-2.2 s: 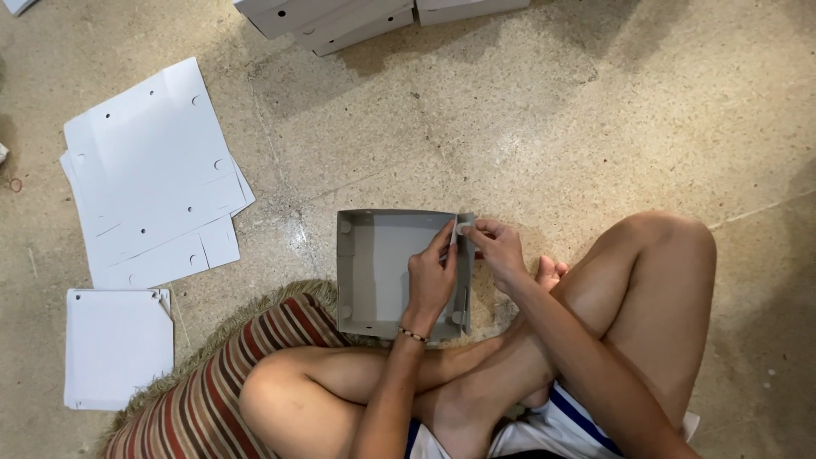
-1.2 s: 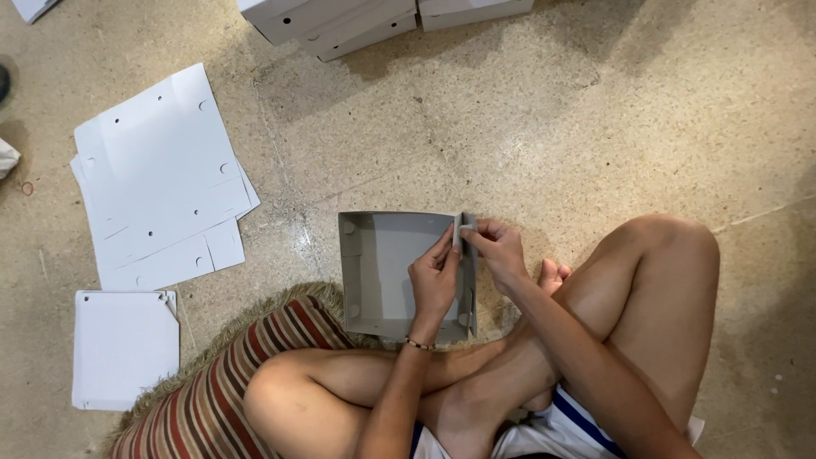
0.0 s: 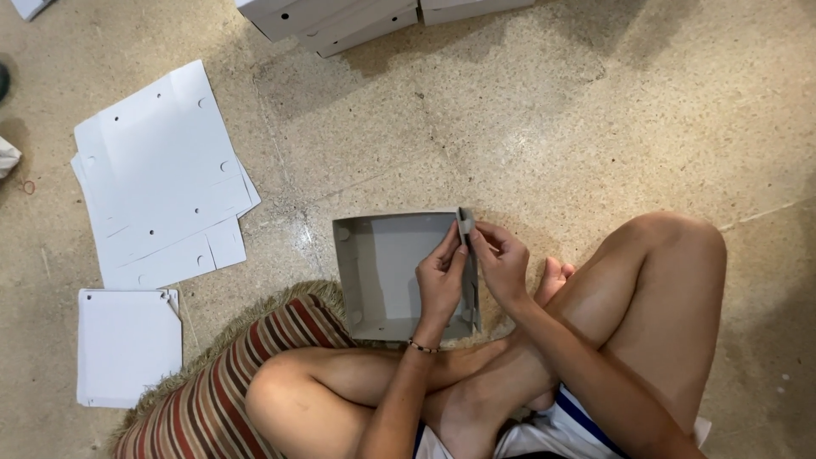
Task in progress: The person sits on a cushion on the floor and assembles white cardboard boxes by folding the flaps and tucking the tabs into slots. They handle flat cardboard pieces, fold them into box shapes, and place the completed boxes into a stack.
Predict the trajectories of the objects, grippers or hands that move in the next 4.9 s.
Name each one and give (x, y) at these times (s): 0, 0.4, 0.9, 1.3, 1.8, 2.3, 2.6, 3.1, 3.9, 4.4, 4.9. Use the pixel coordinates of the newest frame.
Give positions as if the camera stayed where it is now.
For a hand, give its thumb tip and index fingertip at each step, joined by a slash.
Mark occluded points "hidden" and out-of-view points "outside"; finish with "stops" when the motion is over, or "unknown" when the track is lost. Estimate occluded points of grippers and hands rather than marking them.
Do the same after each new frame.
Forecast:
open white cardboard box with grey interior: (404, 275) (410, 272) (472, 189) (492, 99) stops
large flat white cardboard box blank: (162, 162) (162, 162) (162, 162) (162, 162) (162, 162) (162, 162) (177, 174) (123, 190) (10, 199) (152, 205) (158, 203)
left hand: (463, 248)/(455, 221) (474, 260)/(468, 230) (458, 276)/(454, 244) (310, 296)/(295, 280) (280, 299)/(281, 298) (272, 298)/(270, 287) (272, 296)/(269, 288) (253, 295)/(243, 284) (258, 270)/(253, 254) (212, 313)/(215, 304) (135, 367)/(123, 368)
right hand: (475, 229)/(473, 224) (481, 233)/(482, 224) (538, 204)/(543, 201) (535, 230)/(548, 224) (255, 230)/(233, 206) (239, 220)/(220, 213) (247, 237)/(231, 228) (186, 198)/(174, 198) (47, 312)/(15, 316) (244, 259)/(239, 250) (171, 346)/(142, 345)

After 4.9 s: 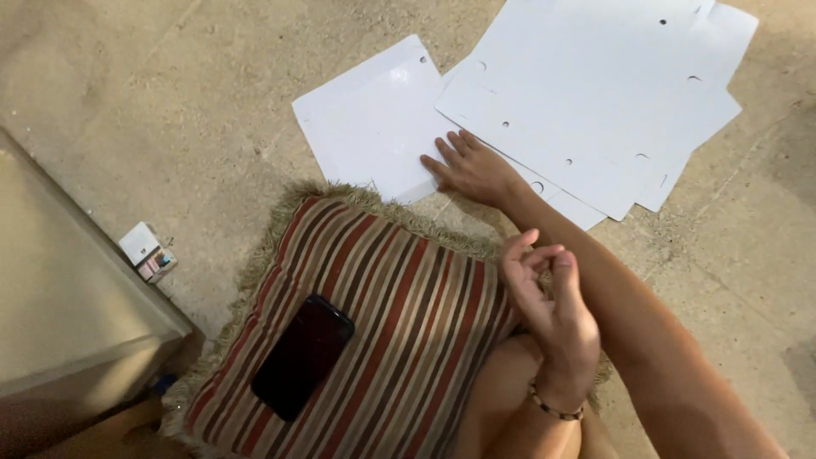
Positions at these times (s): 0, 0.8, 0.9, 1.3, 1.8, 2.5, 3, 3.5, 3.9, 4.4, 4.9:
small white and grey cardboard lid blank: (376, 121) (478, 91) (645, 48) (792, 314) outside (814, 429) (796, 428) (771, 409) (777, 404) (788, 416) (785, 412)
left hand: (561, 258)/(537, 235) (580, 260)/(541, 239) (616, 262)/(567, 230) (775, 364)/(736, 304) outside/(767, 429) (692, 445)/(715, 443) outside/(712, 453) (671, 429)/(667, 424) (664, 428)/(663, 426) (676, 448)/(677, 445) (677, 454)/(679, 450)
right hand: (436, 188)/(423, 157) (639, 116)/(624, 98) (794, 181)/(785, 175) (814, 408)/(796, 385) outside outside outside outside outside outside outside

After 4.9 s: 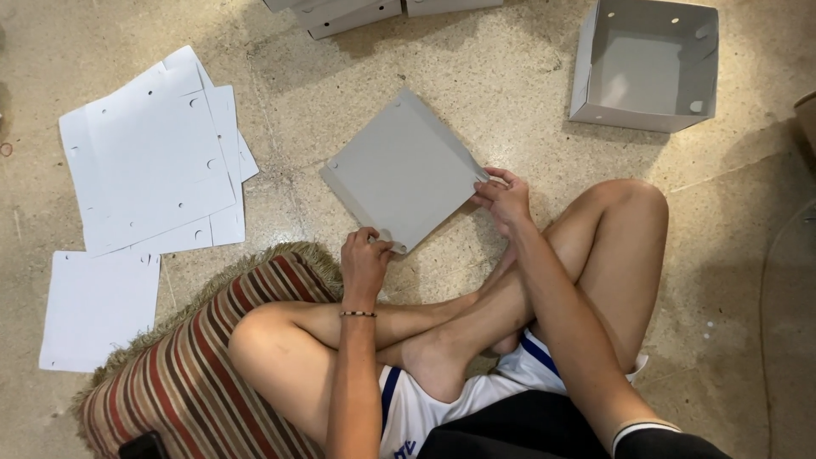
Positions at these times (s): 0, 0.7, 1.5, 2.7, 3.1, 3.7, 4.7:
small white and grey cardboard lid blank: (404, 170) (403, 168) (418, 174) (148, 182) stops
small white and grey cardboard lid blank: (99, 311) (99, 311) (99, 311) (99, 311) (99, 311) (102, 296) (385, 114)
left hand: (391, 250)/(390, 247) (393, 248)/(391, 245) (410, 254)/(408, 250) (340, 254)/(338, 260) unknown
right hand: (476, 184)/(485, 171) (485, 173)/(486, 169) (467, 179)/(476, 176) (169, 281)/(125, 286) (155, 286)/(137, 309) (153, 290)/(148, 294) (444, 84)/(452, 99)

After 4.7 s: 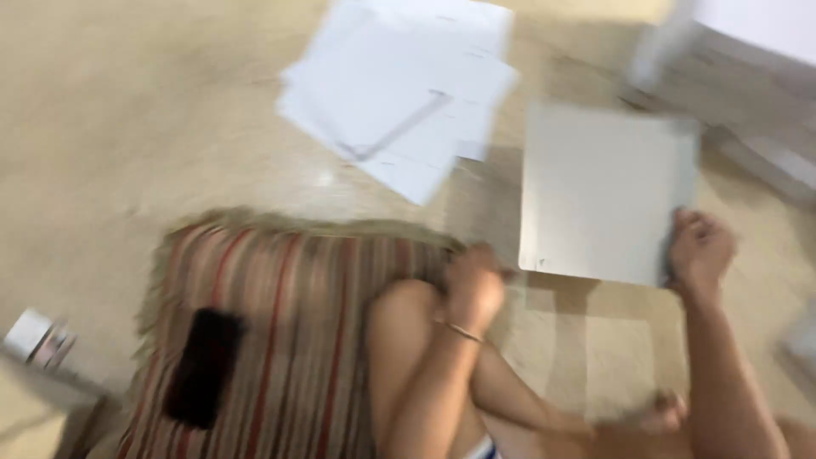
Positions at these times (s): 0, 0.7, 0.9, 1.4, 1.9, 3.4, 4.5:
small white and grey cardboard lid blank: (607, 194) (616, 286) (641, 279) (639, 277) (653, 276) (601, 258) (600, 311)
left hand: (504, 275)/(488, 263) (560, 335)/(565, 334) (582, 333)/(591, 330) (605, 348)/(605, 342) (624, 342)/(626, 332) (595, 347)/(602, 337) (714, 352)/(695, 328)
right hand: (677, 209)/(675, 226) (687, 297)/(688, 292) (695, 336)/(709, 335) (616, 350)/(608, 352) (618, 346)/(612, 346) (624, 346)/(594, 347) (647, 325)/(651, 330)

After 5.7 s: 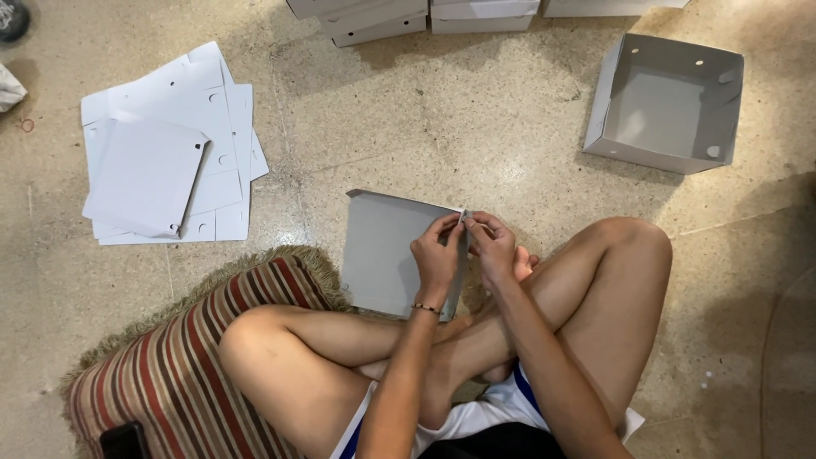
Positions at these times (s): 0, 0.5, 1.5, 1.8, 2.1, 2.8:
small white and grey cardboard lid blank: (402, 255) (398, 253) (407, 191) (403, 230) (387, 237) (380, 234)
left hand: (461, 223)/(460, 216) (460, 222)/(460, 214) (460, 234)/(469, 232) (414, 304)/(416, 311) (396, 311)/(396, 306) (448, 253)/(443, 244)
right hand: (466, 219)/(467, 219) (464, 218)/(464, 218) (488, 214)/(482, 216) (473, 219)/(488, 211) (459, 234)/(466, 226) (457, 237)/(458, 227)

